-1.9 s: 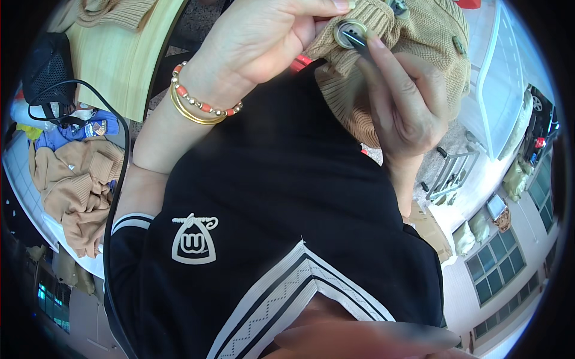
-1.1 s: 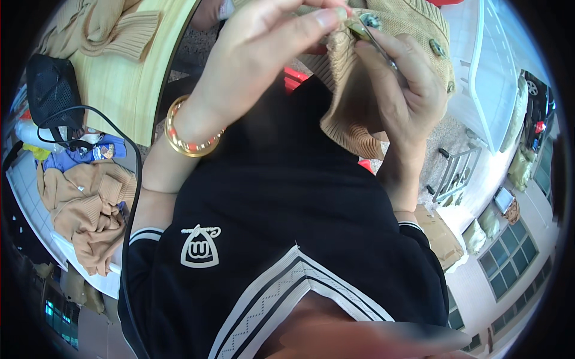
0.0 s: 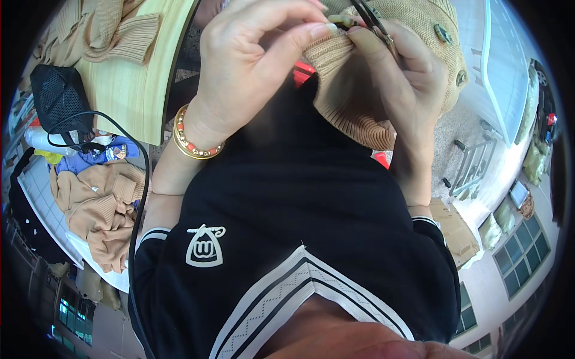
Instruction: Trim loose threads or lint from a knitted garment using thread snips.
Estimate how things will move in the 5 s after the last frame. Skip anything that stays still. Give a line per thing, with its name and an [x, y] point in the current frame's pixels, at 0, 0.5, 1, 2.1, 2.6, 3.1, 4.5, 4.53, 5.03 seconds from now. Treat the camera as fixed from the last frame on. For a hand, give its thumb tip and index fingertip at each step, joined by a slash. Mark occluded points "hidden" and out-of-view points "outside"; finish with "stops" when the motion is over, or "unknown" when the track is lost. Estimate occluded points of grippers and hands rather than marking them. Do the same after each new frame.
metal thread snips: [374, 23] [377, 19] [375, 20] [401, 41] [389, 48] [382, 39] [373, 35] [371, 35] [472, 63]
tan knitted button cardigan: [377, 63] [379, 62] [377, 58] [389, 63] [394, 55] [391, 55] [388, 55] [387, 54] [388, 62]
left hand: [314, 29]/[312, 24] [307, 14]/[316, 7] [312, 6]/outside outside outside outside outside outside [308, 46]/[308, 29]
right hand: [355, 38]/[353, 23] [354, 33]/[349, 19] [357, 33]/[355, 18] [372, 40]/[380, 28] [380, 66]/[391, 30] [383, 60]/[387, 29] [397, 56]/[381, 25] [396, 55]/[380, 25] [446, 54]/[462, 36]

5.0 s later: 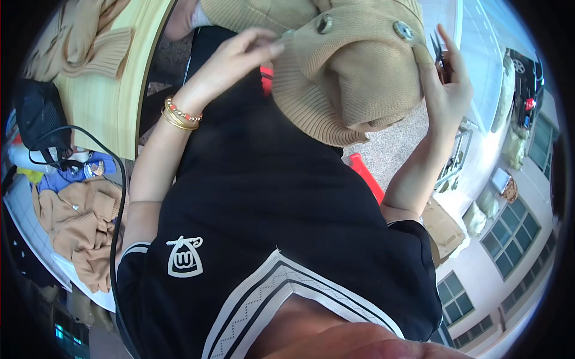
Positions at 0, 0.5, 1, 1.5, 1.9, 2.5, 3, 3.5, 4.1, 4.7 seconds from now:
metal thread snips: [439, 56] [430, 70] [490, 136] [426, 86] [403, 75] [318, 52] [295, 39] [301, 36] [367, 41] [337, 27]
tan knitted button cardigan: [355, 63] [343, 58] [356, 48] [341, 50] [346, 55] [347, 37] [345, 38] [346, 35] [353, 45] [354, 38]
left hand: [274, 53]/[274, 36] [272, 56]/[283, 52] unknown
right hand: [412, 50]/[428, 30] [411, 70]/[415, 50] [481, 100]/[489, 109] [415, 75]/[426, 76] [423, 87]/[441, 79] [315, 67]/[324, 34] [290, 58]/[297, 23] [303, 56]/[305, 24] [356, 56]/[376, 30] [338, 44]/[350, 19]

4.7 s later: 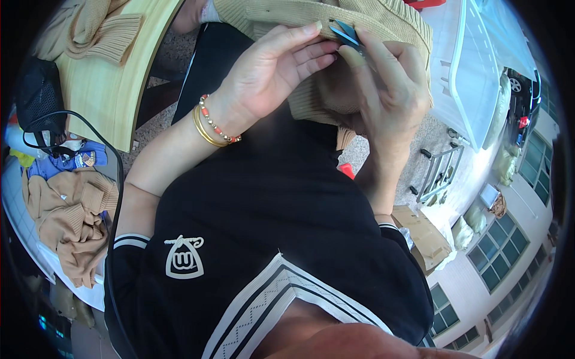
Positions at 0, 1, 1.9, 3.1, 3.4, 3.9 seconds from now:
metal thread snips: [348, 37] [416, 80] [427, 101] hidden hidden hidden
tan knitted button cardigan: [359, 49] [354, 65] [340, 61] [462, 63] [436, 34] [454, 54]
left hand: [303, 26]/[321, 26] [341, 31]/[360, 42] [277, 31]/[309, 28] [396, 22]/outside outside unknown
right hand: [346, 53]/[362, 30] [404, 86]/[424, 75] [413, 104]/[434, 94] unknown

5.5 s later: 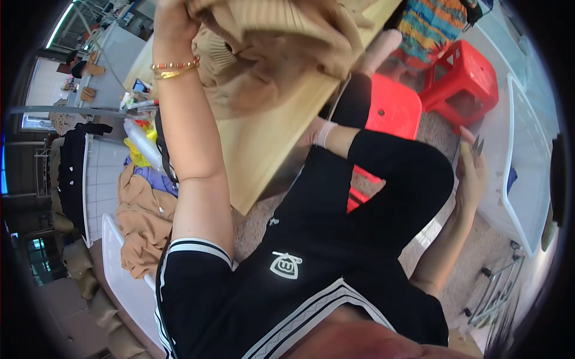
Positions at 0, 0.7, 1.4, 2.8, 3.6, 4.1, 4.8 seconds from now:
metal thread snips: [476, 149] [397, 119] [407, 93] hidden [474, 249] [424, 238] [395, 214]
tan knitted button cardigan: [270, 45] [272, 74] hidden [410, 137] [362, 157] [362, 161] [366, 170]
left hand: outside [368, 79]/[363, 71] unknown
right hand: [462, 141]/[463, 128] [387, 116]/[373, 111] [383, 96]/[391, 69] [546, 228]/[545, 216] [459, 197]/[459, 199] [405, 223]/[419, 203] [383, 222]/[397, 200]

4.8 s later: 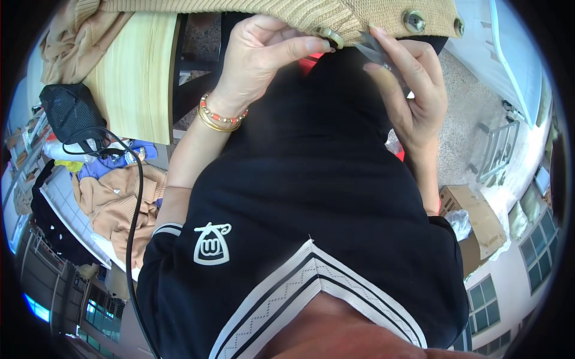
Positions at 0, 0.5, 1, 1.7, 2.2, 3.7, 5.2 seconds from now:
metal thread snips: [376, 54] [367, 54] [366, 55] [354, 55] [365, 60] [419, 51] [423, 55]
tan knitted button cardigan: [301, 11] [305, 15] [304, 16] [303, 20] [306, 21] outside outside
left hand: [314, 42]/[321, 18] [308, 55]/[320, 20] [309, 57]/[320, 23] [285, 50]/[292, 27] [285, 50]/[292, 24] [372, 22]/[375, 17] [376, 33]/[379, 6]
right hand: [359, 72]/[371, 29] [358, 73]/[364, 35] [358, 73]/[364, 37] [362, 68]/[358, 41] [361, 74]/[367, 41] [404, 59]/[422, 35] [392, 55]/[401, 40]

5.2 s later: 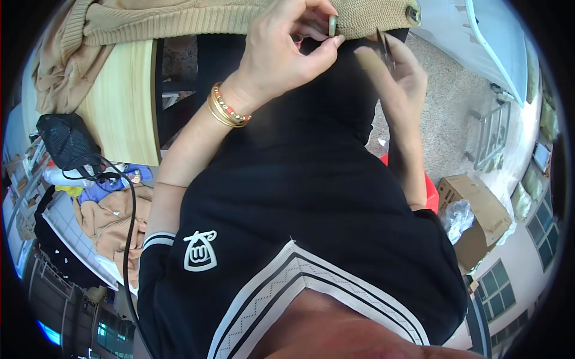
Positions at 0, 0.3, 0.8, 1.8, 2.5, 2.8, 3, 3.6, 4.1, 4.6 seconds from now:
metal thread snips: [385, 48] [400, 25] [400, 27] [374, 47] [394, 50] [386, 49] [379, 45] [367, 45] stops
tan knitted button cardigan: [225, 16] [229, 9] [226, 15] [227, 22] [228, 26] [230, 21] [233, 20] [229, 25] [229, 28] [226, 31]
left hand: [333, 36]/[331, 8] [331, 28]/[335, 5] [343, 44]/[335, 17] [339, 38]/[324, 2] [331, 31]/[320, 14] [326, 31]/[322, 10] [320, 36]/[324, 25] [320, 37]/[326, 27] [325, 38]/[323, 34] [325, 44]/[322, 39]
right hand: [353, 54]/[362, 38] [360, 25]/[363, 35] [367, 33]/[364, 37] [358, 43]/[354, 23] [363, 54]/[380, 24] [367, 59]/[382, 34] [365, 58]/[379, 31] [365, 60]/[368, 32] stops

